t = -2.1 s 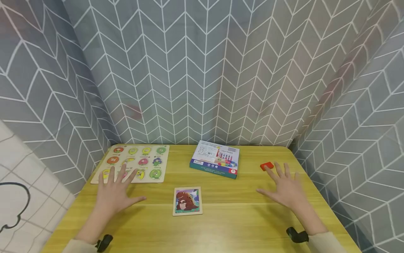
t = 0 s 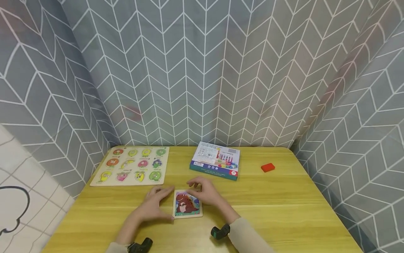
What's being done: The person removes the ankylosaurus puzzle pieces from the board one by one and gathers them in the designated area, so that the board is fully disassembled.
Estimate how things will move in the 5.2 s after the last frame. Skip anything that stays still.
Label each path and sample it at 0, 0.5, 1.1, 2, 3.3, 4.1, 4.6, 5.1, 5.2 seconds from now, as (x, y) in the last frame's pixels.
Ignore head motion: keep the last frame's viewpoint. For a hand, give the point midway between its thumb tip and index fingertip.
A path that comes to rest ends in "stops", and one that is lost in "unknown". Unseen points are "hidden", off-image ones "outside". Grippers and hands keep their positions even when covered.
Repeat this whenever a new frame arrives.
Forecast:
purple and brown corner puzzle piece: (181, 196) (181, 196) (181, 196) (180, 197) (180, 197) (180, 196) (182, 194) (204, 188) (206, 188)
right hand: (185, 189) (182, 191) (177, 197) (178, 197) (178, 196) (176, 196) (179, 194) (202, 189) (205, 189)

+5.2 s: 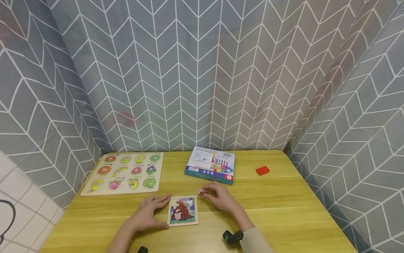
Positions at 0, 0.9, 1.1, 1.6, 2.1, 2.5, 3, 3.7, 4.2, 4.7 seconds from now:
right hand: (200, 194) (202, 195) (202, 195) (202, 195) (201, 189) (191, 190) (178, 198) (176, 203) stops

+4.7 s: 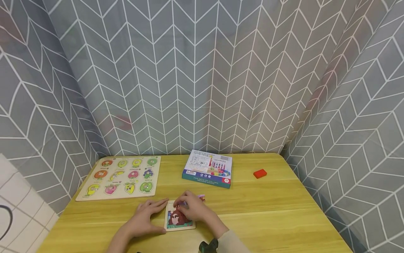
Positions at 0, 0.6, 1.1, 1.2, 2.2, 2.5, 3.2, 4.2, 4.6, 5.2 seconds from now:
lilac and brown edge puzzle piece: (180, 206) (180, 206) (179, 206) (180, 206) (179, 205) (180, 206) (180, 205) (185, 201) (204, 197) (216, 196)
right hand: (174, 209) (174, 208) (176, 208) (176, 207) (176, 207) (175, 207) (176, 207) (184, 202) (201, 197) (214, 197)

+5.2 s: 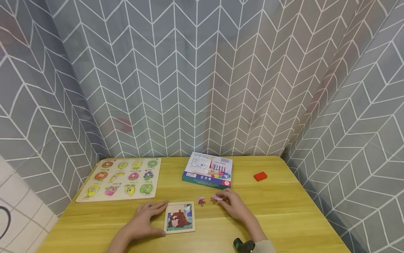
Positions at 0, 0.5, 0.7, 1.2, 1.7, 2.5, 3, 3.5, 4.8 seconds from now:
right hand: (215, 199) (215, 200) (215, 200) (214, 200) (214, 199) (198, 193) (182, 209) stops

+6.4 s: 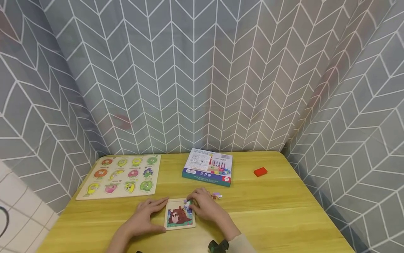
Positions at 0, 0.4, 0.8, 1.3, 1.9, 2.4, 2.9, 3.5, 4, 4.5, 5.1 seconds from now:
white and teal corner puzzle piece: (187, 204) (187, 203) (192, 201) (216, 194) (229, 196) stops
right hand: (186, 204) (186, 203) (191, 200) (215, 194) (229, 195) (229, 195) (229, 195) (229, 193) (229, 193) (221, 190) (189, 196)

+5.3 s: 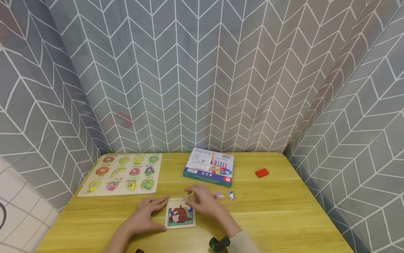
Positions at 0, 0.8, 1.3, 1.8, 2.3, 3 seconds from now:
right hand: (182, 198) (169, 213) stops

